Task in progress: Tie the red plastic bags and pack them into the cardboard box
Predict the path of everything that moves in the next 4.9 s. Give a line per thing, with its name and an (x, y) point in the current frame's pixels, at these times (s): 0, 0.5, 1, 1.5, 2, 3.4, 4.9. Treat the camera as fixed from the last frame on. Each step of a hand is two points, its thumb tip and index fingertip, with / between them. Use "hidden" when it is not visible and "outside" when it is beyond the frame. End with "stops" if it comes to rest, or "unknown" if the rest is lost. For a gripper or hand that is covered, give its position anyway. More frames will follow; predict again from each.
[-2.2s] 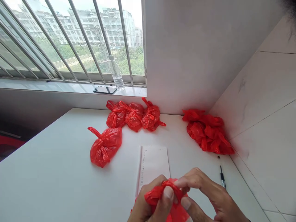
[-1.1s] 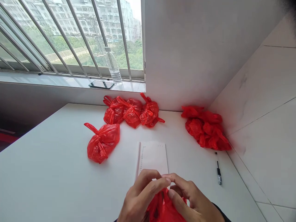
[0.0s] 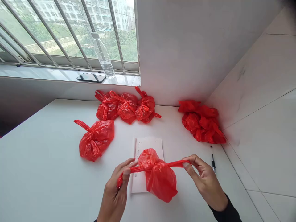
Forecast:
red plastic bag: (158, 175) (159, 177) (155, 172) (156, 173) (156, 173) (154, 168) (157, 165)
left hand: (129, 171)/(137, 162) (144, 166)/(146, 151) (153, 171)/(158, 154) (153, 172)/(155, 155) (152, 171)/(155, 155) (153, 172)/(156, 157) (149, 165)/(152, 164)
right hand: (186, 161)/(183, 167) (174, 162)/(164, 163) (160, 173)/(158, 156) (159, 175)/(156, 159) (160, 174)/(157, 159) (161, 176)/(158, 161) (188, 169)/(183, 162)

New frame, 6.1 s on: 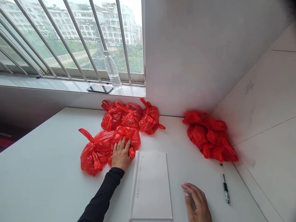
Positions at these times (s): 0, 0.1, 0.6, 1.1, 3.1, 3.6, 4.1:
red plastic bag: (127, 141) (127, 142) (121, 145) stops
left hand: (131, 148)/(130, 139) (131, 151)/(129, 139) (147, 185)/(152, 169) (151, 188)/(154, 171) (149, 118)/(146, 113) (149, 120)/(148, 115) (146, 148)/(145, 138)

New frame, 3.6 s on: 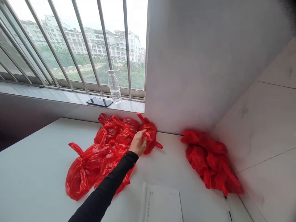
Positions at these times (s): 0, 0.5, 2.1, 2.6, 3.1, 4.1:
left hand: (148, 137)/(147, 132) (142, 172)/(143, 159) unknown

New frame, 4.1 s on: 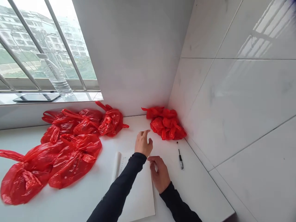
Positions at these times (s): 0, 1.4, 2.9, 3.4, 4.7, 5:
red plastic bag: (160, 127) (141, 157) (131, 167) (134, 170) (122, 197) (119, 195)
left hand: (152, 137)/(150, 132) (125, 156)/(131, 149) (118, 163)/(114, 153) (116, 166)/(110, 156) (78, 211)/outside (96, 211)/(88, 201)
right hand: (153, 163)/(148, 161) (152, 161)/(149, 158) (140, 160)/(138, 150) (143, 158)/(145, 151) (136, 182)/(136, 169) (125, 183)/(122, 171)

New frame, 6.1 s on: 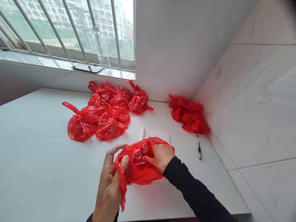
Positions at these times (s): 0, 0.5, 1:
right hand: (145, 155)/(149, 145) (150, 157)/(149, 149) (156, 160)/(154, 153)

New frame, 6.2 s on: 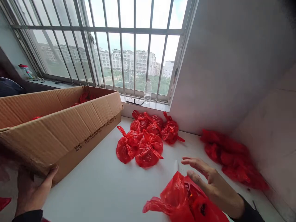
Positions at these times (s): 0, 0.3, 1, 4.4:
red plastic bag: (190, 200) (197, 212) (193, 214) outside
right hand: (190, 172)/(182, 165) (203, 188)/(200, 184) (193, 198)/(197, 204) (245, 209)/(246, 215)

